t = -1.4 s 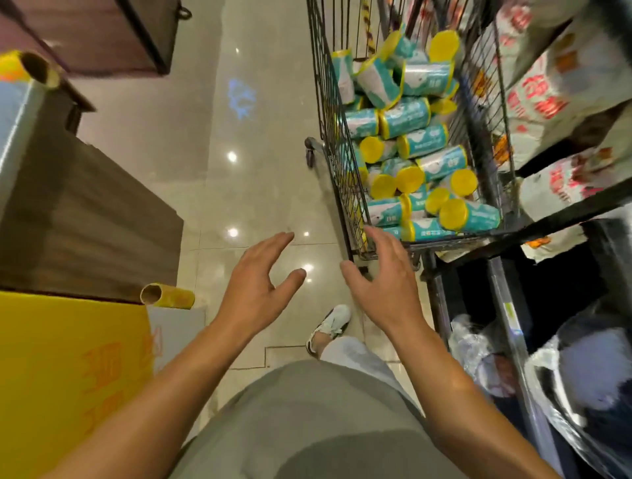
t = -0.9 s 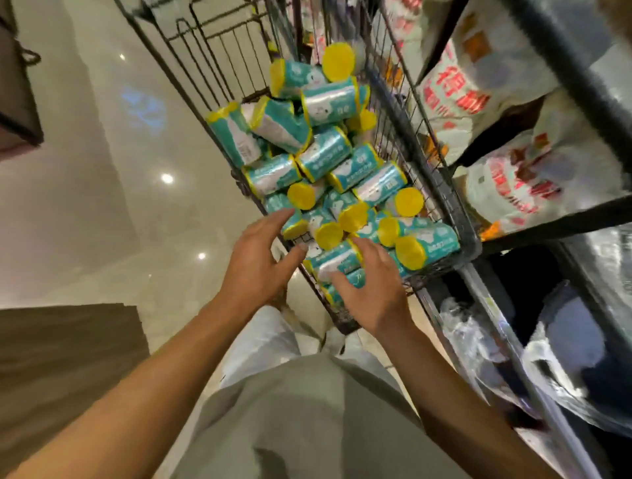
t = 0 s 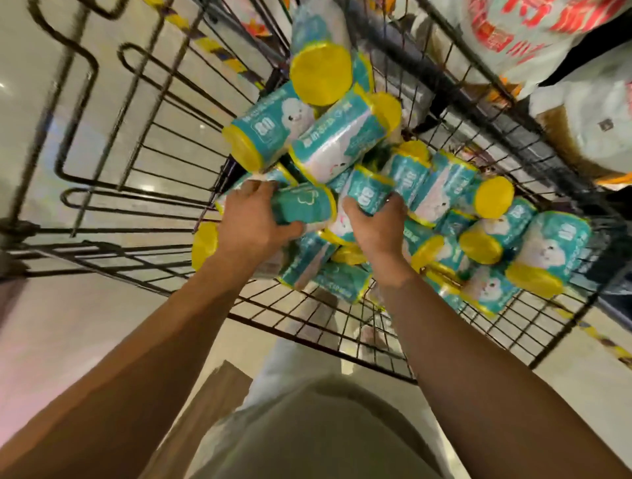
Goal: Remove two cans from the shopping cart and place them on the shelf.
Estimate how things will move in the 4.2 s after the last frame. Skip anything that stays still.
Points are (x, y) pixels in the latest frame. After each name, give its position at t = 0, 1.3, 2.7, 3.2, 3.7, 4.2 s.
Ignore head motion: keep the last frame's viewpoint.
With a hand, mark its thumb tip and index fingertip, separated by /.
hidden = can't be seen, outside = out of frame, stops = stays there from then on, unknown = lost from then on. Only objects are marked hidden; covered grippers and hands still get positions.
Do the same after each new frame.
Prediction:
teal can with yellow ends: (296, 206) outside outside outside hidden hidden
teal can with yellow ends: (359, 202) outside outside outside outside hidden
left hand: (305, 224)/(276, 193) outside/(564, 418) outside outside unknown
right hand: (343, 199)/(377, 198) outside outside outside outside unknown

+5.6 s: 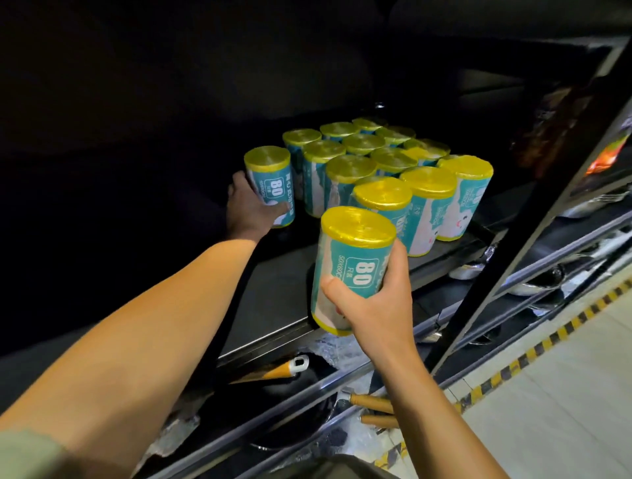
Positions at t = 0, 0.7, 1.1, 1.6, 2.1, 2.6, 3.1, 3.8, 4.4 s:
teal can with yellow ends: (271, 186) (268, 172) (270, 163) (270, 163) (270, 163) (270, 163) (270, 163) hidden hidden
teal can with yellow ends: (352, 270) (321, 249) (322, 258) (288, 233) (287, 194) (289, 190) (292, 191) hidden hidden
left hand: (287, 206)/(252, 184) (285, 191)/(251, 174) (296, 202)/(300, 202) (299, 229)/(269, 188) (299, 191)/(267, 161) (302, 194)/(273, 179) (283, 307)/(271, 279) unknown
right hand: (327, 283)/(359, 240) (304, 266)/(340, 225) (300, 266)/(336, 219) (289, 278)/(313, 218) (305, 308)/(313, 280) (309, 309)/(314, 276) (310, 341)/(311, 307) outside unknown

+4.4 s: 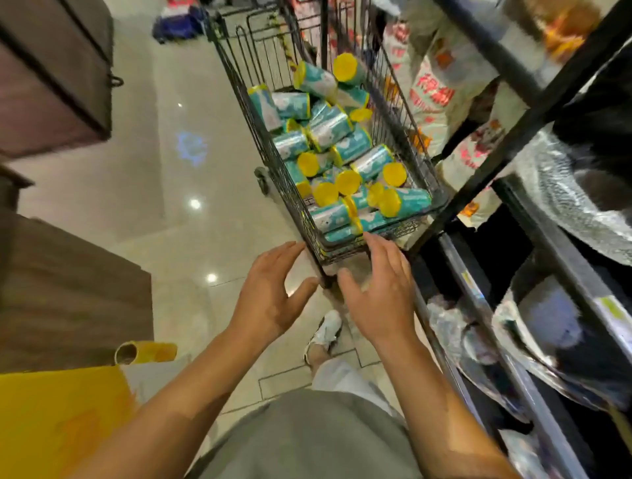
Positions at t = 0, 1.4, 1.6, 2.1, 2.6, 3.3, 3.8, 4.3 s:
teal can with yellow ends: (331, 129) (334, 128) (328, 117) (317, 106) (356, 94) (472, 347) outside hidden
teal can with yellow ends: (353, 145) (353, 141) (354, 144) (345, 141) (377, 113) (430, 474) outside hidden
left hand: (317, 279)/(302, 246) (328, 145)/(325, 124) (327, 127)/(325, 118) (313, 116)/(317, 116) (352, 111)/(360, 102) (444, 365)/(487, 348) outside unknown
right hand: (345, 267)/(365, 233) (343, 141)/(361, 149) (342, 140)/(364, 151) (339, 134)/(357, 142) (375, 103)/(388, 108) (433, 446)/outside outside unknown

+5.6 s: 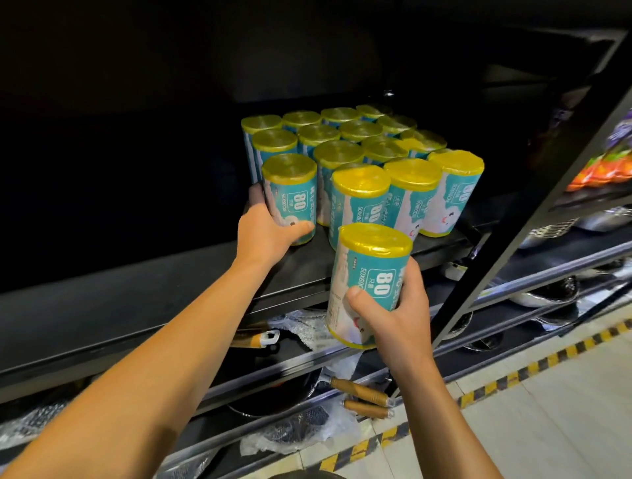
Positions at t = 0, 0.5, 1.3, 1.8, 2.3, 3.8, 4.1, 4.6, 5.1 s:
teal can with yellow ends: (291, 200) (290, 192) (287, 183) stops
teal can with yellow ends: (367, 286) (366, 289) (329, 271) (305, 222) (306, 221) hidden hidden hidden hidden
left hand: (311, 223)/(269, 193) (308, 215)/(270, 197) (333, 268)/(317, 215) (321, 220)/(287, 184) (311, 245)/(278, 203) unknown
right hand: (350, 294)/(370, 257) (352, 299)/(371, 259) (321, 287)/(329, 234) (326, 295)/(341, 264) (328, 298)/(342, 265) unknown

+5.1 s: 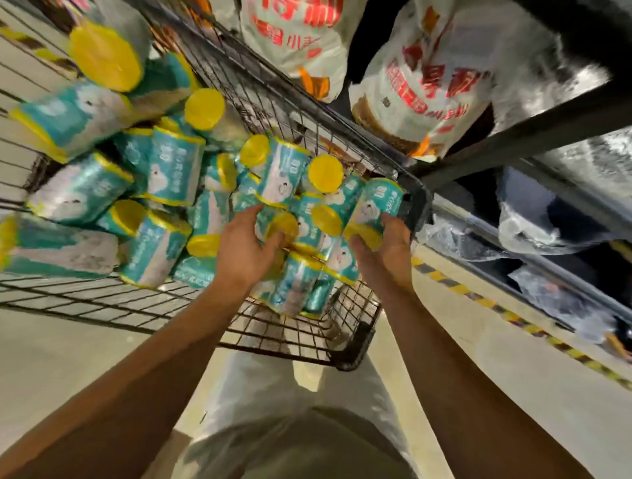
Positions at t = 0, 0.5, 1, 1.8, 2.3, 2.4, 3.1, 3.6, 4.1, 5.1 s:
teal can with yellow ends: (275, 226) (264, 215) (261, 239) (370, 273) outside outside outside outside outside outside
teal can with yellow ends: (374, 211) (371, 209) (342, 242) (428, 309) outside outside outside outside outside outside
left hand: (283, 229)/(259, 209) (286, 203)/(246, 205) (259, 243)/(255, 219) (361, 289)/(365, 196) outside/(623, 442) outside outside outside outside outside
right hand: (351, 239)/(379, 220) (349, 215)/(384, 210) (338, 256)/(352, 243) (401, 311)/(429, 285) outside outside outside outside outside outside

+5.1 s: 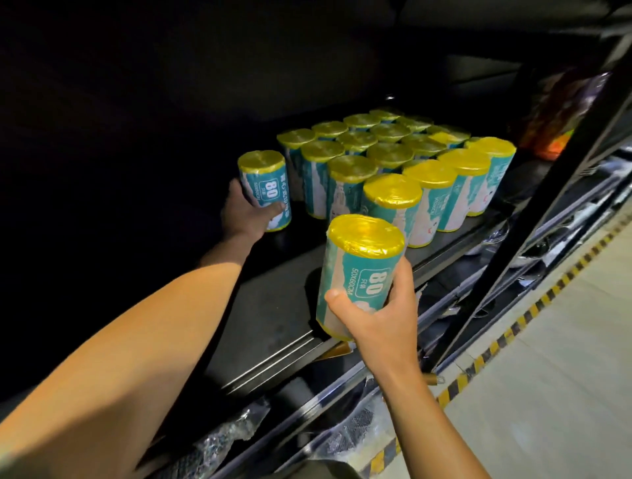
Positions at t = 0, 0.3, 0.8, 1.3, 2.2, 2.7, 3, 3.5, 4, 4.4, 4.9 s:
teal can with yellow ends: (266, 191) (264, 180) (272, 164) (272, 164) (272, 164) (272, 164) (272, 164) hidden hidden hidden hidden
teal can with yellow ends: (359, 277) (347, 268) (354, 266) (308, 247) (288, 197) (300, 192) (300, 192) hidden hidden hidden hidden
left hand: (282, 206)/(253, 191) (284, 195)/(253, 182) (286, 205)/(269, 191) (320, 249)/(277, 191) (297, 221)/(264, 202) (304, 235)/(275, 215) (302, 338)/(270, 306) outside unknown
right hand: (330, 295)/(364, 254) (322, 288)/(354, 249) (327, 285)/(358, 243) (297, 274)/(319, 215) (330, 314)/(329, 288) (337, 319)/(332, 293) (349, 364)/(331, 332) outside unknown

